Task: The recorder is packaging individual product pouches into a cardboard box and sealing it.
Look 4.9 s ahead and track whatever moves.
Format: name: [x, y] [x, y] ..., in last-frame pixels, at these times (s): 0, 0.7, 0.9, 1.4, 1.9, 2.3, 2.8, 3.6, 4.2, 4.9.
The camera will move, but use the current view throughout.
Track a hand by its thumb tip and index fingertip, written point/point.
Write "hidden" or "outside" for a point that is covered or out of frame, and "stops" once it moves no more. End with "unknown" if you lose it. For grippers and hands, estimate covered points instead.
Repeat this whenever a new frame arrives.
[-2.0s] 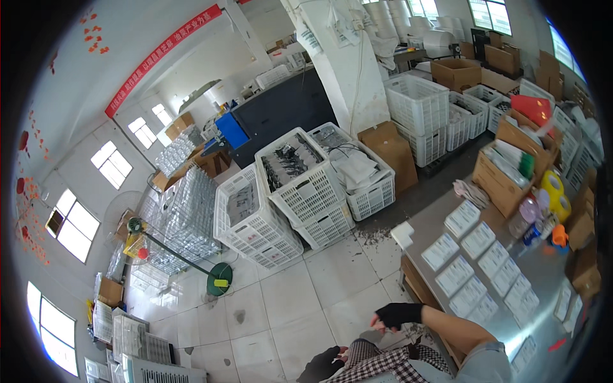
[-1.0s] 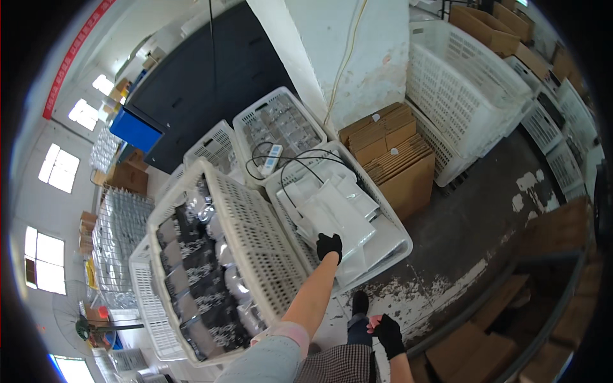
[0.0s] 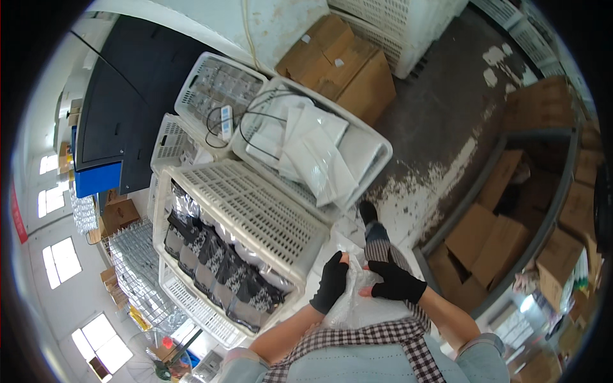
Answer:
white bubble mailer: [364, 292] [357, 320] [365, 325] outside outside outside outside outside outside outside
left hand: [345, 255]/[346, 255] [323, 297]/[326, 299] [340, 302]/[333, 288] [328, 382]/[336, 372] outside outside outside outside outside outside
right hand: [361, 293]/[365, 269] [388, 337]/[395, 333] [391, 332]/[397, 328] outside/[347, 373] outside outside outside outside outside outside

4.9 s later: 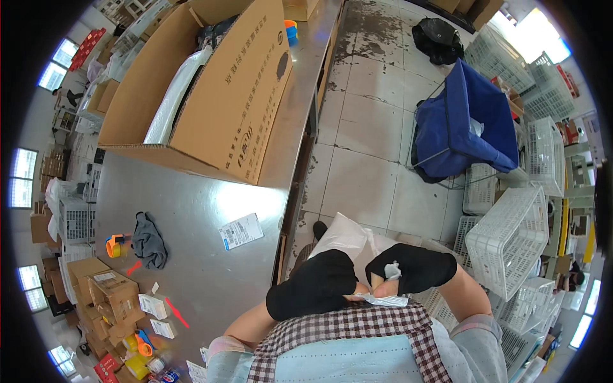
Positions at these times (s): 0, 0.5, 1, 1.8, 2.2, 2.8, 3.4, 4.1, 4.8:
white bubble mailer: [356, 247] [348, 192] [373, 108] [326, 162] [342, 170] [355, 145] [341, 151] [342, 132] [340, 122]
left hand: [356, 300]/[361, 292] [351, 243]/[351, 229] [383, 149]/[375, 139] [359, 132]/[351, 148] [298, 133]/[327, 154] [342, 127]/[343, 150] [329, 128]/[351, 155] [356, 137]/[344, 156] [325, 161]/[314, 143]
right hand: [374, 298]/[379, 293] [379, 198]/[379, 212] [406, 104]/[387, 78] [368, 161]/[358, 149] [360, 162]/[360, 149] [371, 162]/[364, 151] [377, 167]/[365, 156] [365, 147]/[357, 142] [357, 77]/[351, 70]

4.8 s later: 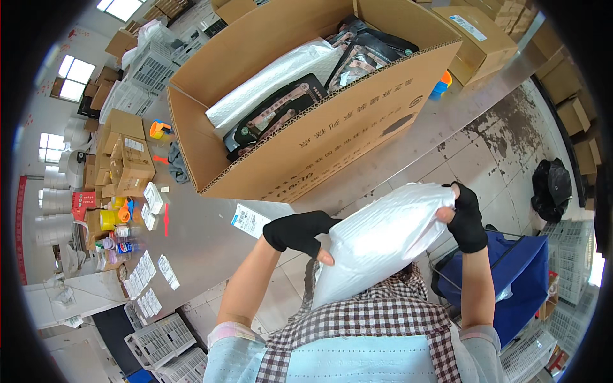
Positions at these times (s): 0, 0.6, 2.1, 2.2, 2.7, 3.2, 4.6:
white bubble mailer: [378, 239] [376, 265] [366, 253] [369, 253] [365, 248] [370, 239] [358, 256]
left hand: [334, 259]/[349, 229] [374, 253]/[371, 245] [356, 301]/[357, 285] [357, 302]/[359, 289] [350, 296]/[356, 283] [358, 284]/[358, 281] [352, 298]/[349, 295]
right hand: [435, 215]/[438, 202] [372, 267]/[380, 239] [359, 297]/[365, 291] [361, 298]/[367, 295] [359, 293]/[368, 294] [354, 288]/[356, 286] [380, 256]/[372, 275]

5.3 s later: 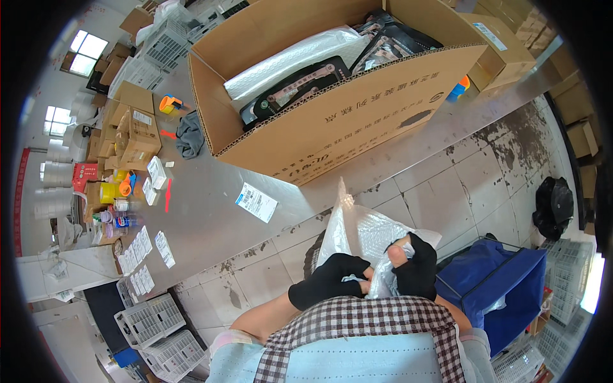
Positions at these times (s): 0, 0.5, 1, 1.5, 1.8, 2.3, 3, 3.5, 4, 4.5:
white bubble mailer: [372, 239] [376, 242] [376, 227] [378, 231] [371, 221] [375, 226] [386, 219] [381, 222] [356, 224] [362, 234]
left hand: [372, 290]/[375, 285] [357, 282]/[357, 262] [359, 253]/[355, 236] [372, 255]/[369, 265] [351, 227]/[358, 253] [377, 231]/[370, 243] [367, 233]/[363, 261] [359, 266]/[374, 271] [363, 267]/[366, 254] [367, 270]/[368, 269]
right hand: [388, 249]/[390, 255] [427, 236]/[424, 241] [405, 230]/[418, 197] [356, 283]/[362, 270] [361, 280]/[366, 268] [350, 286]/[355, 257] [351, 284]/[369, 275] [353, 295]/[373, 285] [368, 264]/[373, 264] [364, 279]/[365, 270]

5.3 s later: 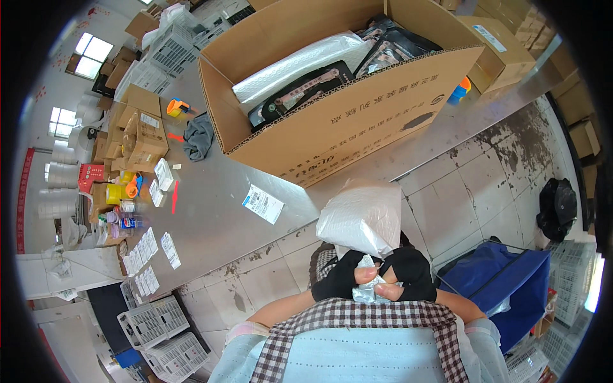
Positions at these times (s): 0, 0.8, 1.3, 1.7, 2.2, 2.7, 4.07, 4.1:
white bubble mailer: [362, 225] [389, 222] [407, 211] [364, 153] [337, 53] [331, 96] [343, 85] [341, 89]
left hand: [368, 263]/[382, 251] [360, 255]/[356, 254] [345, 249]/[339, 230] [229, 140]/[206, 121] [246, 59]/[232, 46] [252, 119]/[246, 107] [260, 128]/[254, 130] [260, 128]/[254, 130]
right hand: [373, 288]/[382, 287] [403, 246]/[406, 246] [445, 237]/[447, 231] [510, 188]/[521, 171] outside [386, 1]/outside [404, 38]/[393, 29] [407, 43]/[394, 31]

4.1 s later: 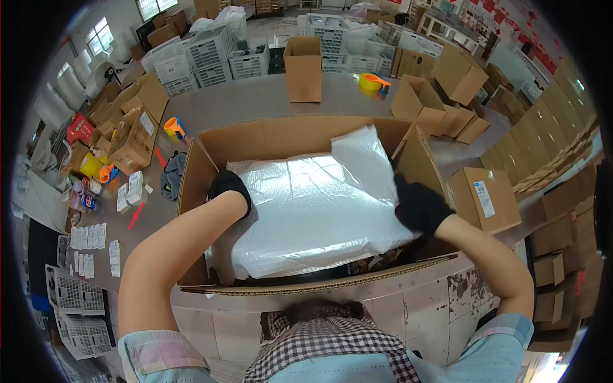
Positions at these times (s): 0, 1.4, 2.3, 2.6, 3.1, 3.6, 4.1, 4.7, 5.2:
white bubble mailer: [314, 211] [316, 221] [306, 219] [314, 218] [312, 214] [311, 216] [324, 216] [312, 204] [399, 160]
left hand: [232, 202]/[227, 198] [287, 267]/[293, 210] [241, 283]/[270, 221] [284, 277]/[292, 218] [276, 277]/[291, 214] [270, 269]/[288, 208] [255, 253]/[246, 220] [222, 279]/[211, 290] [207, 276]/[208, 267]
right hand: [394, 199]/[392, 177] [381, 240]/[363, 185] [380, 265]/[352, 211] [381, 261]/[352, 208] [326, 258]/[293, 200] [313, 248]/[289, 196] [271, 207]/[257, 191] [283, 265]/[263, 238] unknown

